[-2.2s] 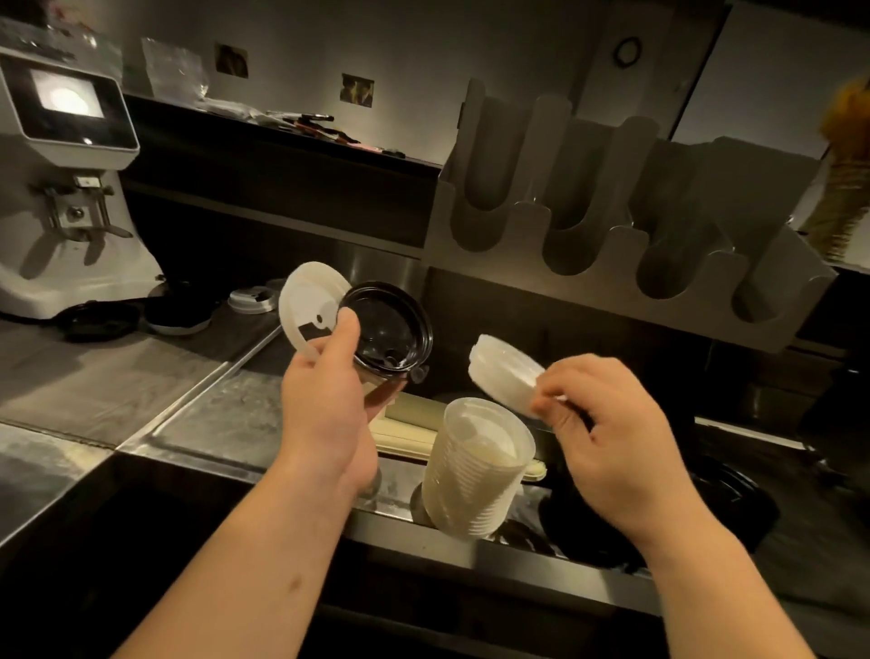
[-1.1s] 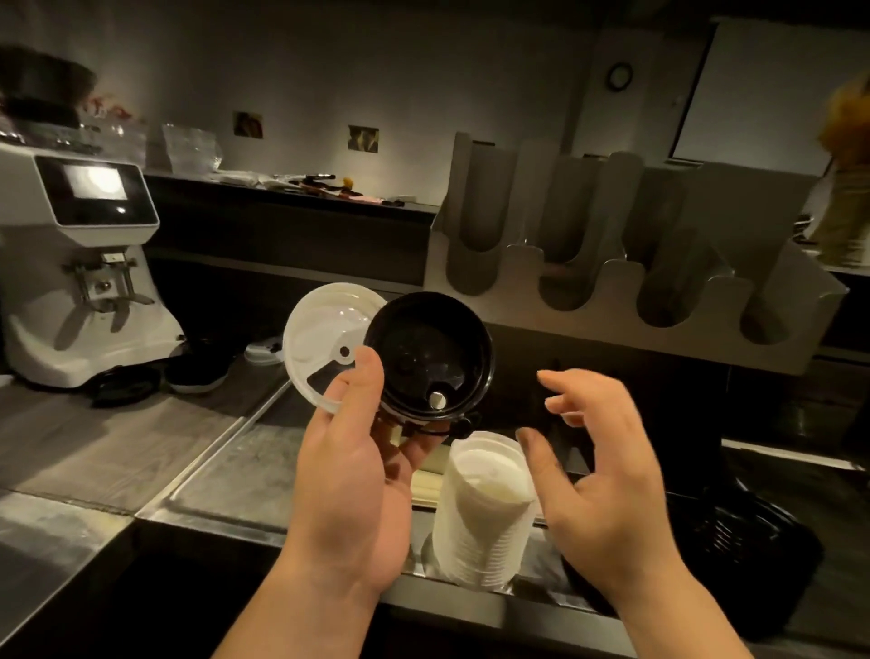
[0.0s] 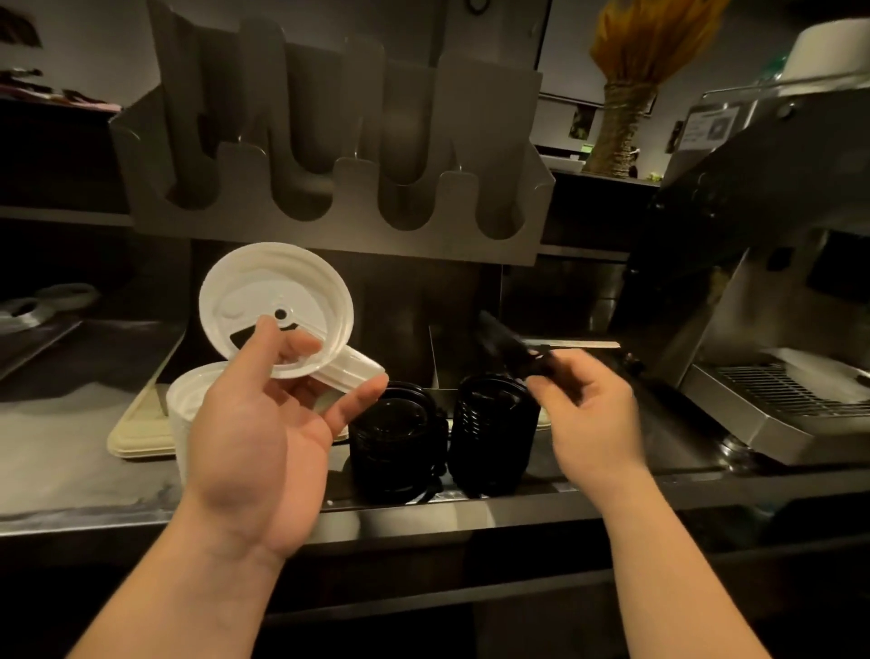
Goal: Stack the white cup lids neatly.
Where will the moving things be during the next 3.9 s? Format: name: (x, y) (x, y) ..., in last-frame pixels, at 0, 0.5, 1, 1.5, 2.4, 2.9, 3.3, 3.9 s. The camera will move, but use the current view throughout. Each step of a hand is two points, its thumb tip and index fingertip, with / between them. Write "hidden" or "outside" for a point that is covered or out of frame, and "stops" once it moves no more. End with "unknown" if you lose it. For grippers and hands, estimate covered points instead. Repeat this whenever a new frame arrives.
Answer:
black cup lid: (511, 345) (393, 398) (386, 400) hidden hidden hidden hidden hidden
white cup lid: (276, 308) (242, 307) (251, 322) (267, 322) (95, 338) (112, 370) (146, 398) (216, 435)
white cup lid: (348, 370) (312, 367) (307, 378) (352, 365) (325, 362) (268, 394) (289, 409) (228, 433)
left hand: (280, 319)/(315, 352) (246, 318)/(279, 352) (251, 330)/(278, 349) (238, 322)/(298, 324) (95, 321)/(132, 318) (24, 346)/(195, 355) (65, 366)/(222, 387) (179, 364)/(271, 377)
right hand: (528, 376)/(520, 358) (455, 401)/(412, 405) (403, 422)/(392, 420) (403, 402)/(410, 342) (345, 355)/(347, 333) (285, 368)/(286, 336) (313, 369)/(311, 351) (239, 360)/(248, 336)

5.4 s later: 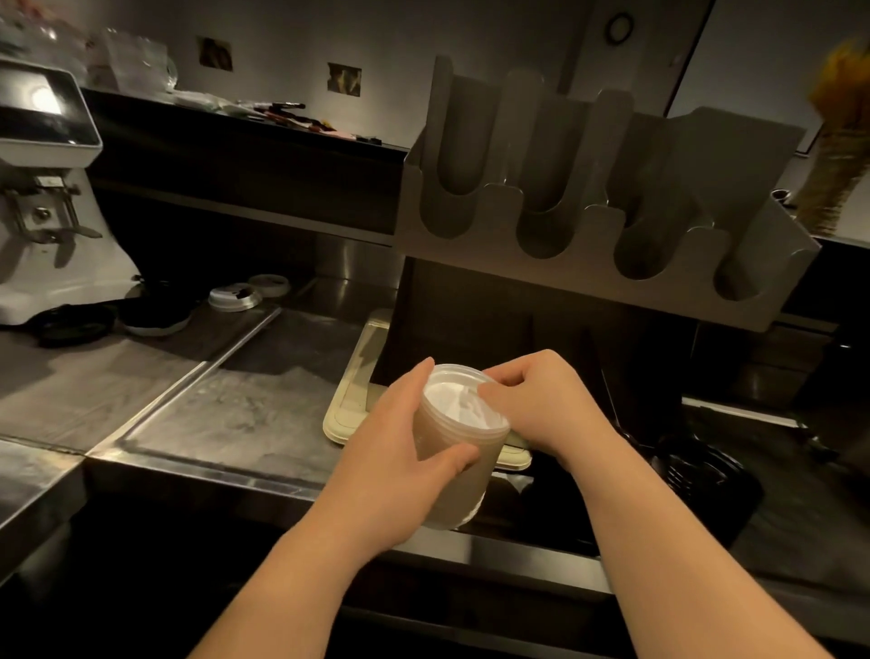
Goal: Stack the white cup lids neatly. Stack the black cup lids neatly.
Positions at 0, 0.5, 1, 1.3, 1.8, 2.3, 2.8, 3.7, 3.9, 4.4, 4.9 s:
black cup lid: (71, 323) (71, 323) (71, 323) (64, 313) (60, 302) (195, 242) (318, 319) (415, 308) (414, 316) (403, 374) (402, 385)
white cup lid: (156, 326) (156, 326) (156, 326) (141, 325) (157, 299) (295, 289) (381, 273) (516, 321) (497, 354) (474, 390) (458, 386)
black cup lid: (156, 311) (156, 311) (156, 311) (145, 307) (173, 294) (347, 288) (431, 265) (564, 281) (588, 304) (549, 365) (516, 380)
left hand: (479, 446)/(436, 347) (449, 443)/(411, 333) (102, 357)/(101, 340) (80, 342)/(80, 308) (55, 299)/(52, 306) (193, 219)/(199, 267) (275, 259)/(341, 266) (471, 309)/(482, 320) (460, 360)/(470, 367) (444, 406)/(446, 416) (446, 421)/(445, 417)
right hand: (479, 387)/(463, 387) (449, 320)/(442, 323) (144, 351)/(136, 347) (150, 330)/(154, 307) (158, 297)/(164, 297) (316, 301)/(299, 296) (405, 306)/(388, 296) (574, 331)/(555, 323) (612, 345)/(606, 329) (572, 399)/(563, 381) (554, 436)/(537, 413)

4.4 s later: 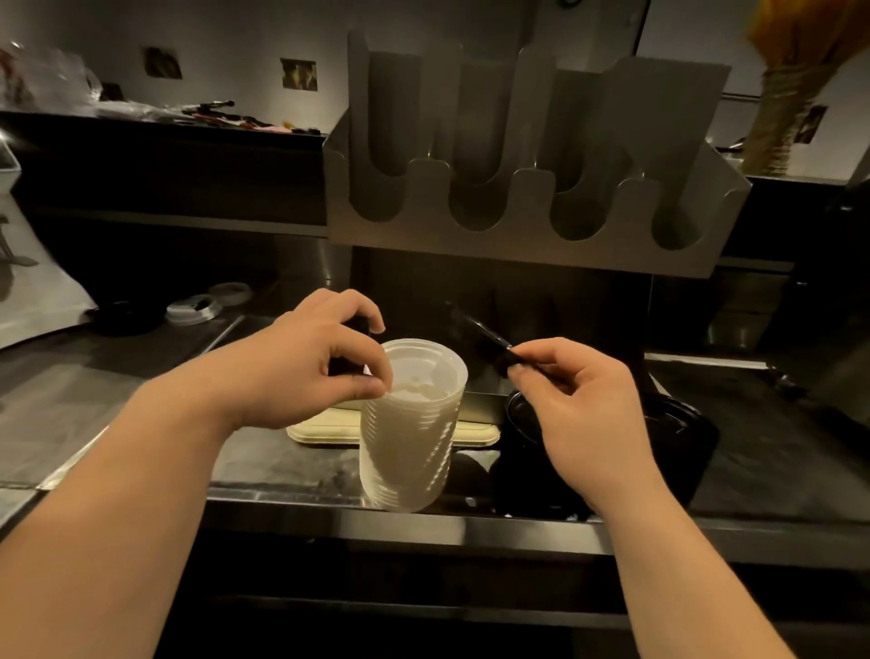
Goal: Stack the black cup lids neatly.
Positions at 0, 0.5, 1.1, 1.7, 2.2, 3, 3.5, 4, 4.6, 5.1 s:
black cup lid: (345, 364) (346, 375) (527, 496) (549, 493) (530, 494) (577, 430) (613, 350) (555, 406) stops
black cup lid: (489, 337) (461, 356) (584, 357) (565, 411) (559, 413) (574, 415) (586, 417) hidden hidden hidden
left hand: (387, 390)/(388, 400) (391, 406)/(389, 402) (605, 533)/(601, 429) (589, 500)/(566, 384) (571, 504)/(564, 397) (531, 345)/(608, 349) (538, 331)/(550, 330) (558, 427)/(550, 378) (571, 448)/(541, 364) (256, 323)/(259, 330)
right hand: (515, 368)/(503, 350) (504, 406)/(483, 386) (609, 401)/(601, 386) (617, 426)/(573, 421) (601, 454)/(558, 408) (666, 474)/(664, 406) (651, 344)/(652, 375) (587, 397)/(591, 395) (580, 382)/(596, 395) (248, 349)/(250, 377)

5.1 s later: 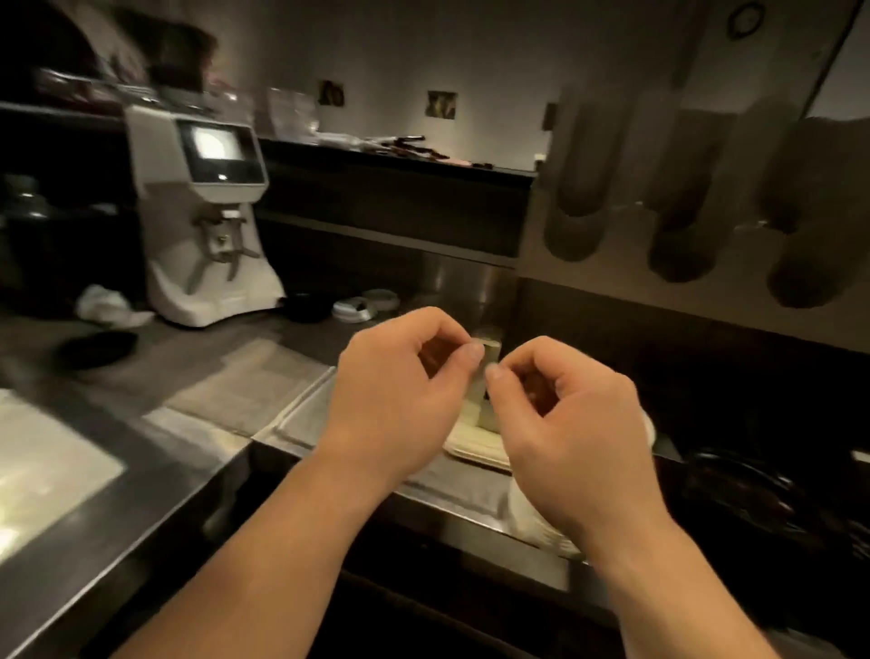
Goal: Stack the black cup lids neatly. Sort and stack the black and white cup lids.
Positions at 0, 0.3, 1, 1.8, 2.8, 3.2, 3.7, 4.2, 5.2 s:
black cup lid: (95, 349) (95, 349) (143, 334) (180, 283) (521, 287) (734, 284) outside outside outside
black cup lid: (306, 307) (306, 307) (285, 303) (301, 300) (564, 297) (845, 354) outside outside outside
black cup lid: hidden hidden hidden (305, 273) (548, 284) (739, 280) outside outside outside
left hand: (482, 346)/(484, 353) (234, 357)/(228, 361) (135, 347)/(143, 341) (176, 284)/(178, 269) (567, 355)/(528, 261) (771, 364)/(693, 244) outside outside outside/(850, 388)
right hand: (481, 369)/(482, 396) (282, 368)/(284, 379) (288, 308)/(302, 295) (317, 305)/(313, 302) (543, 357)/(545, 333) outside outside outside outside

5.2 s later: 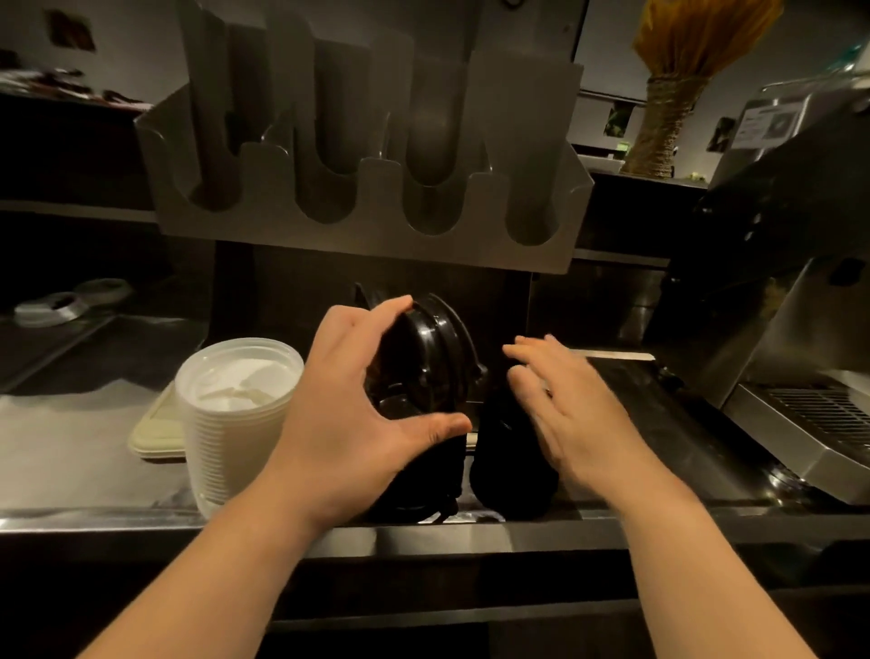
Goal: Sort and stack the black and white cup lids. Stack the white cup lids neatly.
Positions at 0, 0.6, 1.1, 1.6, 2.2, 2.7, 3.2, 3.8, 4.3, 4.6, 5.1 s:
black cup lid: (411, 356) (277, 273) (310, 284) (354, 291) (451, 306) (413, 397) stops
black cup lid: (514, 385) (512, 408) stops
black cup lid: (446, 351) (444, 333) (397, 400) (394, 408) (394, 408) hidden hidden hidden hidden hidden hidden
left hand: (469, 428)/(421, 299) (305, 306)/(286, 234) (311, 333)/(302, 296) (325, 324)/(324, 276) (361, 346)/(335, 280) (412, 441)/(417, 371) (409, 439)/(409, 368) (348, 373)/(362, 315) outside outside outside
right hand: (512, 362)/(499, 339) (477, 354)/(468, 343) (451, 425)/(410, 405) (432, 392)/(427, 346) (470, 346)/(454, 338) (435, 424)/(411, 415) (444, 426)/(415, 405) (406, 372)/(375, 342) outside (25, 305)/(35, 306) (62, 310)/(55, 267)

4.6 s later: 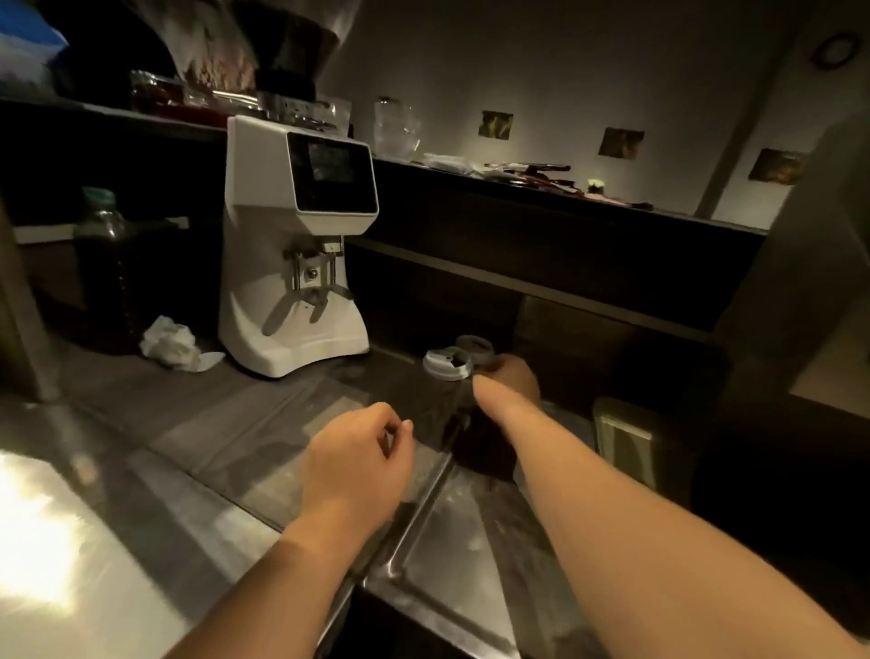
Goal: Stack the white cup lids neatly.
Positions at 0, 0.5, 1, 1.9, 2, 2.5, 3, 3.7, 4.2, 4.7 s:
white cup lid: (447, 363) (447, 363) (444, 368) (527, 551) (550, 572) outside outside outside outside outside
white cup lid: (474, 348) hidden hidden (615, 493) (630, 501) (763, 576) outside outside outside outside
black cup lid: hidden hidden hidden (582, 462) (620, 477) outside hidden outside outside outside
left hand: (404, 424)/(393, 446) (368, 397)/(366, 421) (366, 398)/(364, 422) (530, 514)/(536, 464) (543, 529)/(548, 473) outside outside outside outside outside
right hand: (478, 375)/(477, 374) (453, 363)/(449, 321) (445, 357)/(435, 336) (559, 477)/(541, 488) (610, 482)/(580, 487) outside unknown

